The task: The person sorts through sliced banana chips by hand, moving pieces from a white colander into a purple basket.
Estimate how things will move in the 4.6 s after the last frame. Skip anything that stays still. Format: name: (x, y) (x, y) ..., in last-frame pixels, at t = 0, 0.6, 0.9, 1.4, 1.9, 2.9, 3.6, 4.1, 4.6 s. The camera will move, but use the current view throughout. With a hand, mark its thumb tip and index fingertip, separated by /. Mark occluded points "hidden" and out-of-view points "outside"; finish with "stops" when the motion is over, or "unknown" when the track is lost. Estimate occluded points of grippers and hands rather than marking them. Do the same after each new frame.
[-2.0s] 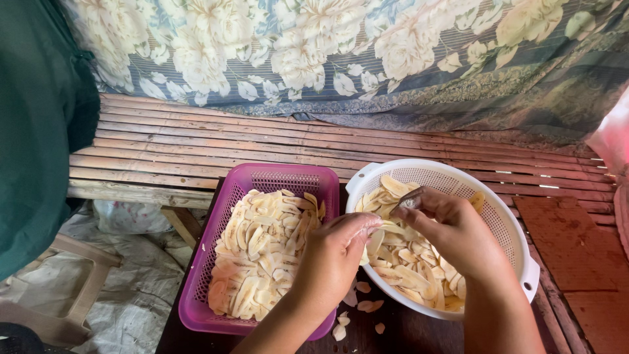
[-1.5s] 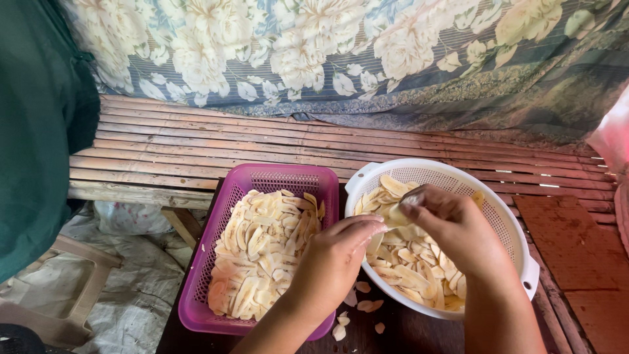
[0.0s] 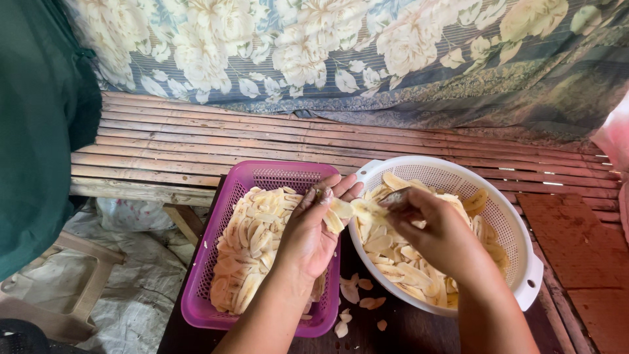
small bunch of banana slices: (337, 214) (347, 203) (348, 208) (356, 213) (361, 205) (371, 216) (367, 214) hidden hidden
left hand: (327, 193)/(338, 177) (344, 217)/(348, 175) (349, 223)/(347, 167) (361, 229)/(358, 175) (356, 211)/(358, 181) (375, 225)/(365, 174) (381, 226)/(365, 184) (299, 205)/(299, 195) (313, 223)/(312, 195)
right hand: (390, 221)/(390, 213) (363, 240)/(356, 212) (369, 225)/(367, 213) (365, 234)/(373, 224) (393, 204)/(394, 200) (389, 210)/(389, 202) (382, 220)/(376, 210) (426, 181)/(415, 187) (417, 186)/(415, 197)

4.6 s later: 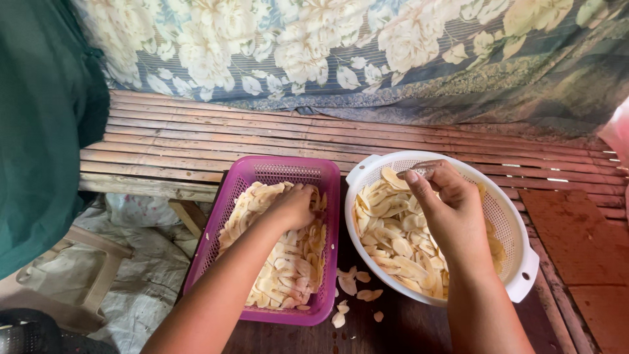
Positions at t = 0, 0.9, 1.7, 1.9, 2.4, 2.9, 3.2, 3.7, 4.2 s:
large clump of banana slices: (311, 203) (307, 211) (305, 172) (319, 189) (330, 229) (339, 217) (334, 212) (338, 213) (340, 217)
left hand: (311, 216)/(310, 189) (301, 230)/(308, 205) (290, 152)/(303, 149) (308, 170)/(319, 166) (337, 211)/(342, 195) (340, 211)/(347, 189) (327, 210)/(335, 174) (340, 216)/(343, 182) (336, 205)/(341, 181)
right hand: (408, 176)/(406, 187) (406, 176)/(405, 186) (392, 184)/(397, 195) (387, 192)/(385, 186) (352, 227)/(340, 199) (392, 198)/(385, 181) (389, 198)/(390, 193) (371, 209)/(371, 201) (387, 209)/(378, 205)

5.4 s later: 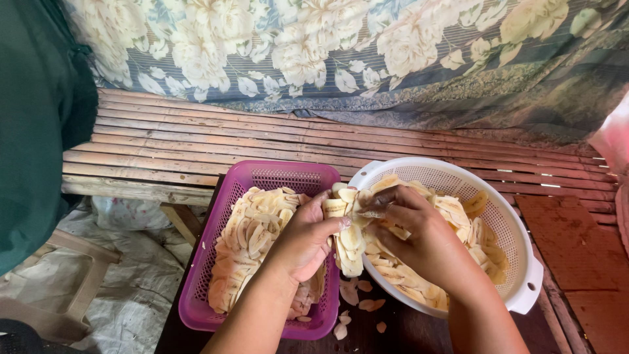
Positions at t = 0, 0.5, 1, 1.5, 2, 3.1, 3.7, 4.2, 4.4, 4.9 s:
large clump of banana slices: (346, 226) (346, 226) (344, 217) (346, 220) (345, 221) (354, 240) (352, 225) (348, 222) (347, 221) (353, 226)
left hand: (346, 220)/(349, 192) (348, 225)/(352, 192) (353, 221)/(349, 194) (356, 223)/(354, 197) (354, 226)/(351, 199) (362, 241)/(370, 214) (350, 222)/(352, 195) (344, 213)/(344, 190) (348, 218)/(349, 192) (353, 223)/(353, 193)
right hand: (371, 231)/(367, 209) (372, 235)/(369, 209) (364, 230)/(366, 209) (366, 234)/(368, 208) (366, 238)/(370, 208) (375, 240)/(376, 216) (395, 225)/(396, 218) (376, 225)/(379, 216) (368, 226)/(369, 208) (423, 205)/(431, 187)

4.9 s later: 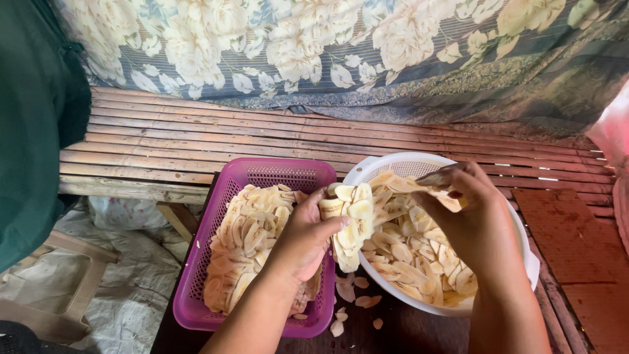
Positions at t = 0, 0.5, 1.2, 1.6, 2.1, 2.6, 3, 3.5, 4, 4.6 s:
large clump of banana slices: (349, 222) (353, 225) (375, 242) (368, 241) (361, 239) (351, 217) (355, 220) (347, 216) (353, 217) (357, 220)
left hand: (349, 219)/(348, 189) (356, 225)/(356, 196) (377, 249)/(389, 223) (369, 241)/(376, 212) (363, 228)/(371, 208) (338, 221)/(343, 176) (348, 223)/(351, 177) (344, 213)/(339, 173) (352, 214)/(346, 178) (358, 220)/(356, 188)
right hand: (418, 200)/(427, 182) (383, 227)/(388, 214) (388, 210)/(381, 199) (447, 192)/(442, 186) (447, 188)/(435, 193) (364, 239)/(354, 220) (413, 194)/(407, 196) (368, 236)/(362, 208) (394, 199)/(390, 201) (401, 201)/(392, 197)

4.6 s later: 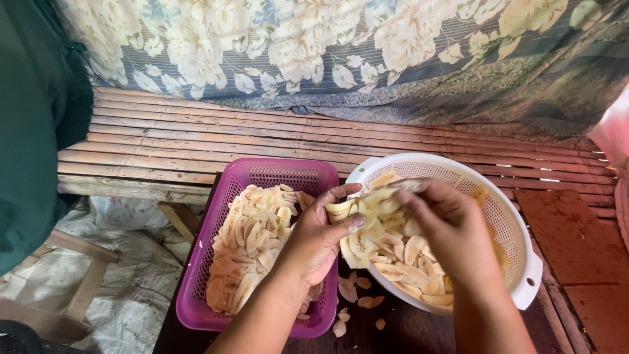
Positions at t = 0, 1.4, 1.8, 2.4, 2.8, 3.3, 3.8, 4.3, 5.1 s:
large clump of banana slices: (360, 220) (350, 208) (354, 208) (348, 205) (348, 202) (330, 194) (340, 201) (338, 199) (355, 208)
left hand: (361, 220)/(358, 188) (338, 202)/(338, 174) (350, 211)/(343, 176) (340, 202)/(334, 173) (341, 200)/(335, 170) (322, 191)/(319, 168) (335, 200)/(331, 167) (333, 197)/(326, 167) (347, 205)/(353, 190)
right hand: (404, 201)/(395, 198) (417, 203)/(415, 198) (379, 218)/(382, 207) (381, 221)/(384, 211) (373, 224)/(376, 203) (434, 190)/(437, 187) (414, 221)/(429, 186) (387, 226)/(386, 203) (394, 200)/(390, 202)

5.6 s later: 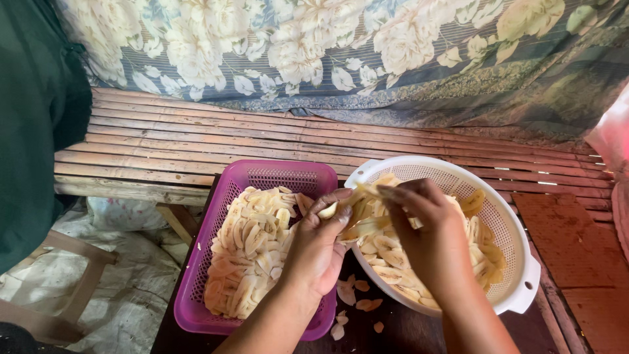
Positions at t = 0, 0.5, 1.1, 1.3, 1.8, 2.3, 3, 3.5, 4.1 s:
large clump of banana slices: (349, 214) (351, 206) (348, 200) (342, 196) (365, 220) (352, 221) (358, 212) (363, 220) (363, 221)
left hand: (346, 213)/(346, 195) (343, 206)/(348, 200) (341, 205)/(348, 202) (334, 201)/(337, 197) (355, 213)/(365, 210) (366, 225)/(360, 189) (359, 216)/(358, 192) (363, 218)/(367, 202) (370, 225)/(368, 201)
right hand: (388, 209)/(379, 193) (375, 219)/(371, 201) (397, 206)/(394, 196) (456, 190)/(453, 183) (395, 225)/(393, 213) (382, 237)/(373, 205) (476, 183)/(476, 176) (426, 207)/(416, 198) (492, 175)/(486, 177)

